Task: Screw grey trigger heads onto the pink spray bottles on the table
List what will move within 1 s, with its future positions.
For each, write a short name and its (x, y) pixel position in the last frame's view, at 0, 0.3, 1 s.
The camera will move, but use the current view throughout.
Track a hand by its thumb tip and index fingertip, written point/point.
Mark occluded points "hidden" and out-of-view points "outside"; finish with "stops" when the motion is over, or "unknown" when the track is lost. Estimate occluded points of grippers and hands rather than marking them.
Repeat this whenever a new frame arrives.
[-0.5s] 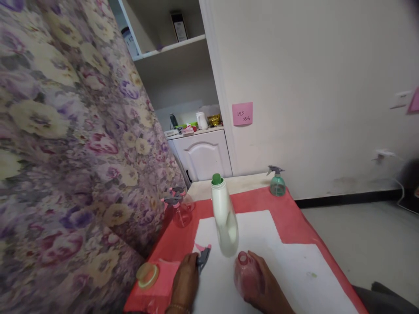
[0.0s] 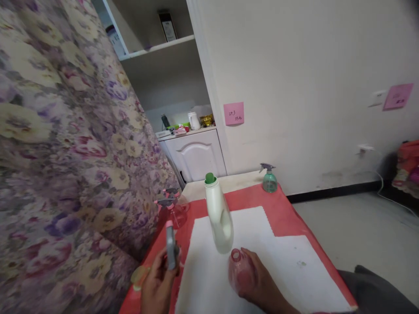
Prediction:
grey and pink trigger head: (172, 246) (170, 244) (217, 236)
left hand: (178, 259)/(174, 250) (181, 257)/(180, 258) (226, 247)/(223, 239)

